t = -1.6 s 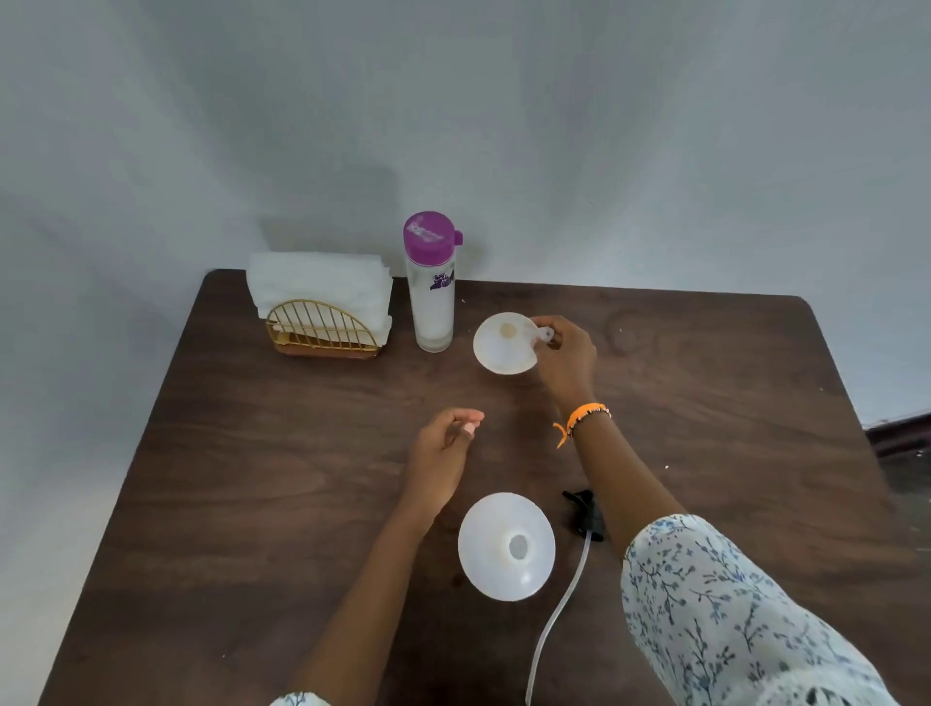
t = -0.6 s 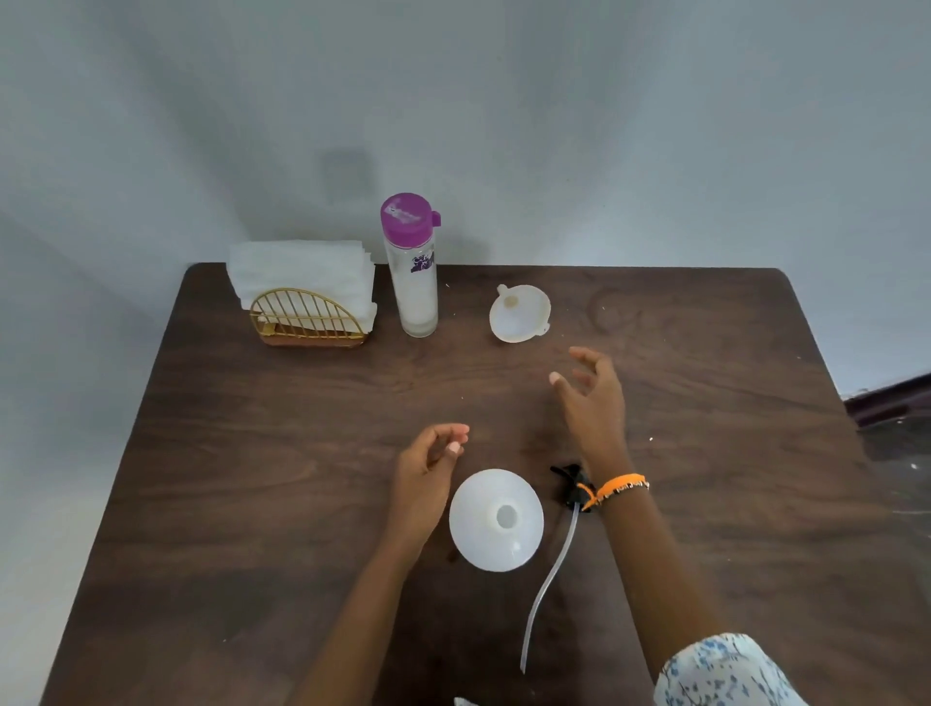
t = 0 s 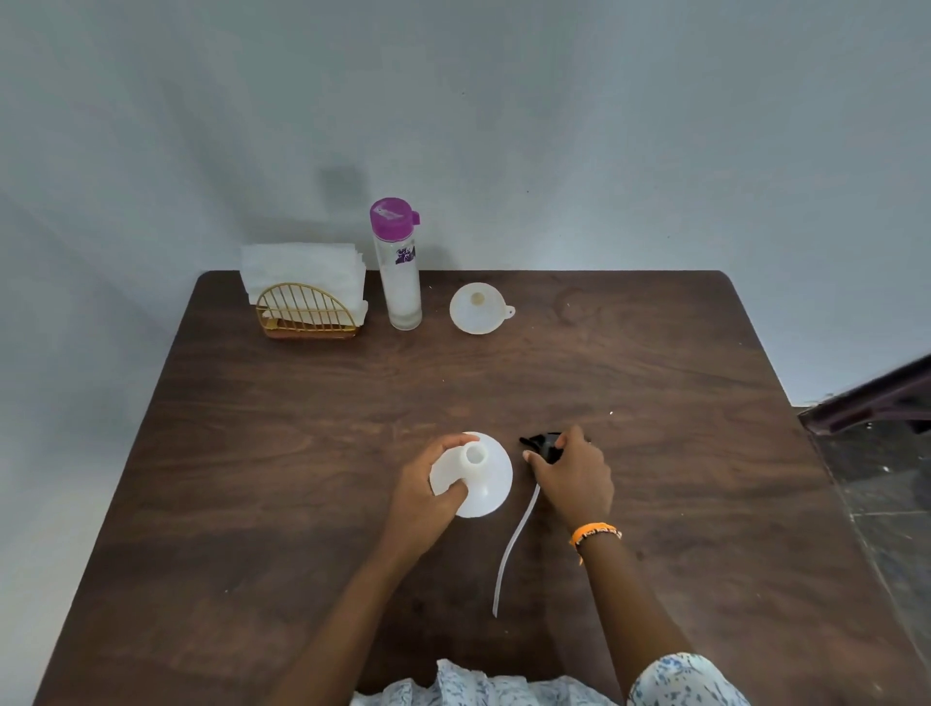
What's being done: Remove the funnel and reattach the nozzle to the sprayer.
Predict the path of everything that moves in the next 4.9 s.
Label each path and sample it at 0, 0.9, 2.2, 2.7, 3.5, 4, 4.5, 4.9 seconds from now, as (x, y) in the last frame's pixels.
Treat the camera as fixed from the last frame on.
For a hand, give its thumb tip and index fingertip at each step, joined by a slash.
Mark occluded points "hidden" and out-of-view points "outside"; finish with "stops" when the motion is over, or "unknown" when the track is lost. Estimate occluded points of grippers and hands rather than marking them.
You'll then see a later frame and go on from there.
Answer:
black spray nozzle with tube: (544, 445) (584, 338) (509, 400) (490, 410) (480, 419) (488, 423) (484, 428) (477, 427)
right hand: (528, 451)/(560, 449) (576, 352)/(600, 345) (482, 439)/(511, 416) (480, 447)/(475, 424) (476, 459)/(467, 434) (473, 459)/(476, 433) (454, 466)/(483, 449) (472, 470)/(463, 441)

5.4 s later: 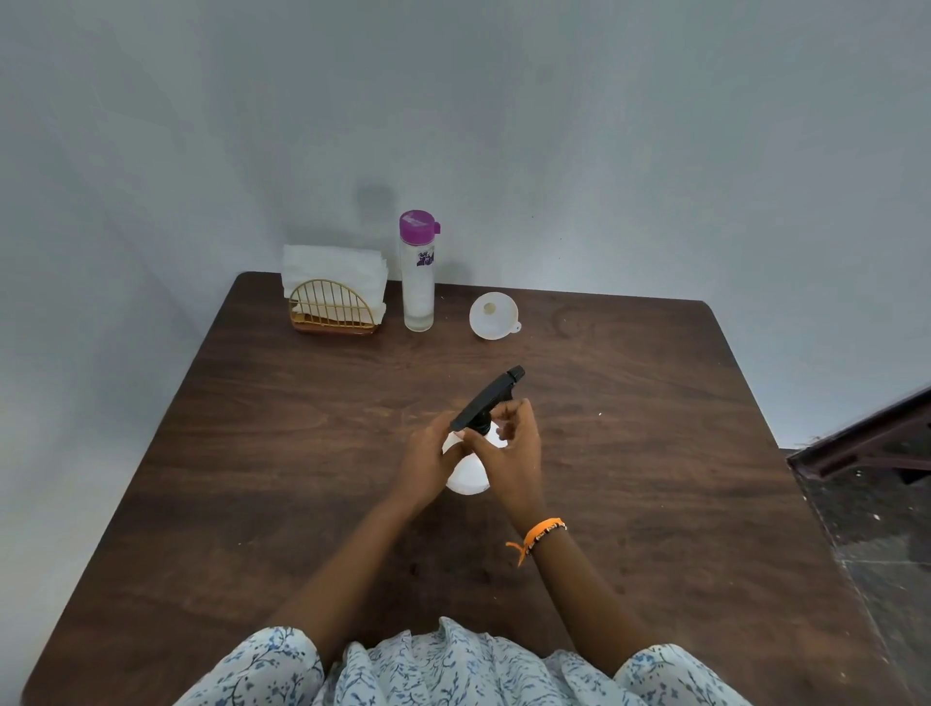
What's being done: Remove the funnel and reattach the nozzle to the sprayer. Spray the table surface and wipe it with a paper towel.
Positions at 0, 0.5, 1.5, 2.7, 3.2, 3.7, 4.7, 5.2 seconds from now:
black spray nozzle with tube: (487, 400) (489, 402) (483, 407) (487, 401) (489, 397) (489, 390) (438, 392) (384, 409)
white floral spray bottle: (470, 466) (470, 465) (467, 474) (470, 471) (476, 467) (477, 460) (466, 513) (436, 519)
left hand: (467, 435)/(470, 413) (467, 434)/(470, 411) (473, 458)/(481, 422) (484, 456)/(483, 420) (479, 446)/(483, 418) (425, 418)/(428, 431) (409, 463)/(410, 461) (330, 461)/(351, 477)
right hand: (456, 430)/(483, 416) (459, 430)/(481, 418) (465, 441)/(460, 420) (474, 436)/(468, 409) (476, 429)/(474, 411) (472, 422)/(469, 411) (418, 412)/(416, 404) (362, 421)/(373, 429)

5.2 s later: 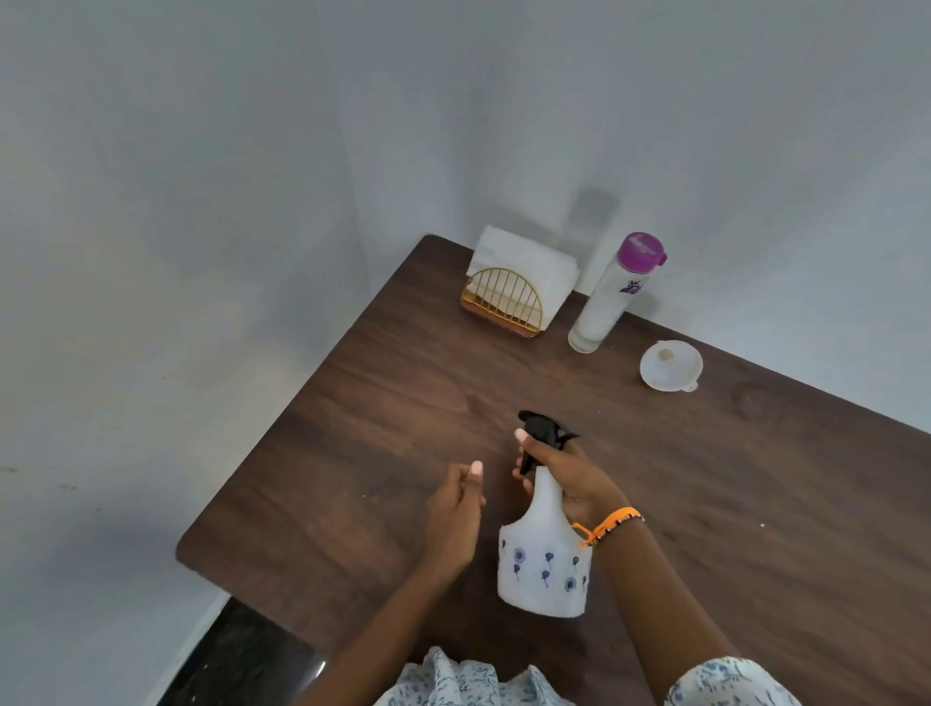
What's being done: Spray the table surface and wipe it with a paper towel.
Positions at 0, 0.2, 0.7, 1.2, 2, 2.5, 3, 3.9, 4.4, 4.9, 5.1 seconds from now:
black spray nozzle with tube: (543, 434) (603, 459) (789, 550) (815, 542) (848, 337) (835, 328) (817, 327) stops
white floral spray bottle: (544, 558) (568, 586) (686, 647) (708, 652) (769, 394) (757, 385) stops
left hand: (475, 464)/(486, 486) (528, 482)/(530, 497) (650, 555)/(649, 559) (665, 540)/(663, 546) (688, 414)/(690, 421) (687, 403)/(692, 408) (664, 404)/(667, 406) (505, 324)/(510, 325) (497, 324)/(503, 323) (501, 316)/(505, 315) (506, 316)/(512, 316)
right hand: (514, 434)/(518, 444) (569, 460)/(563, 461) (742, 527)/(738, 545) (773, 524)/(764, 526) (808, 347)/(813, 322) (797, 339)/(808, 324) (756, 407)/(771, 396) (557, 292)/(552, 264) (541, 283)/(551, 265) (544, 266)/(547, 261) (552, 240)/(551, 235)

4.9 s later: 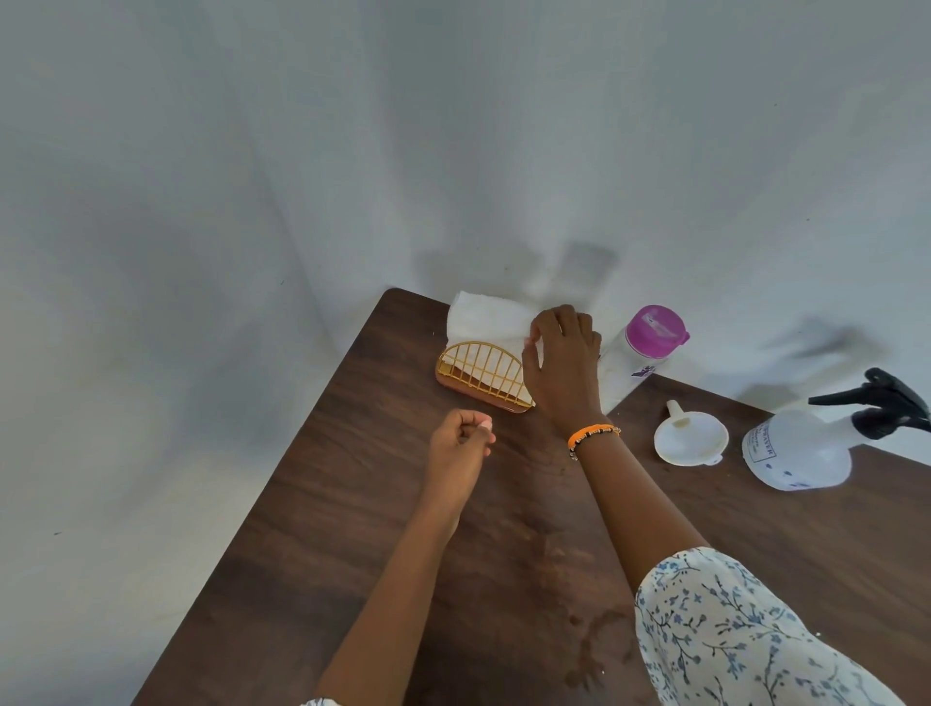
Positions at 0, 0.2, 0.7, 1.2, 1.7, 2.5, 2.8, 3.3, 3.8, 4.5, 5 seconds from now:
white paper towel: (496, 322) (499, 318) (513, 388) (519, 522) (487, 488) (481, 583) (505, 477) (541, 486) (535, 582) (703, 565) (777, 604)
left hand: (488, 416)/(492, 415) (494, 416)/(501, 416) (484, 444)/(490, 441) (460, 570)/(474, 564) (432, 612)/(445, 602) (436, 652)/(406, 647) (436, 652)/(404, 652) (436, 653)/(401, 655) (477, 648)/(463, 644) outside/(622, 592) outside/(626, 590)
right hand: (534, 343)/(537, 336) (543, 320)/(541, 309) (570, 384)/(541, 374) (530, 515)/(528, 532) (454, 523)/(437, 503) (489, 625)/(441, 611) (492, 508)/(471, 465) (539, 527)/(502, 486) (557, 610)/(531, 578) (668, 563)/(683, 523) (741, 589)/(757, 554)

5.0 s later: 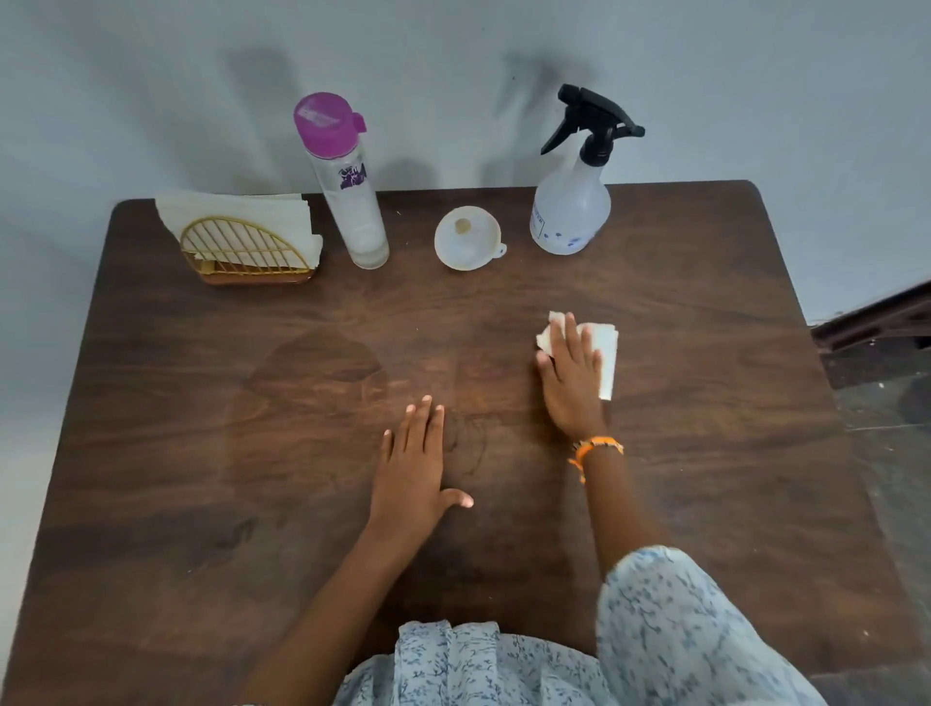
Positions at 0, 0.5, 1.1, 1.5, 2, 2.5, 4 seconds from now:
white paper towel: (583, 352) (577, 393) (576, 417) (422, 447) (575, 468) (573, 540) (877, 423)
left hand: (475, 487)/(434, 395) (474, 509)/(405, 414) (457, 522)/(373, 428) (429, 550)/(353, 446) (449, 547)/(418, 454) (565, 567)/(576, 493) (872, 408)/(870, 412)
right hand: (542, 352)/(554, 317) (562, 415)/(534, 378) (569, 440)/(533, 395) (400, 481)/(379, 440) (580, 504)/(556, 465) (584, 584)/(544, 504) (884, 426)/(882, 421)

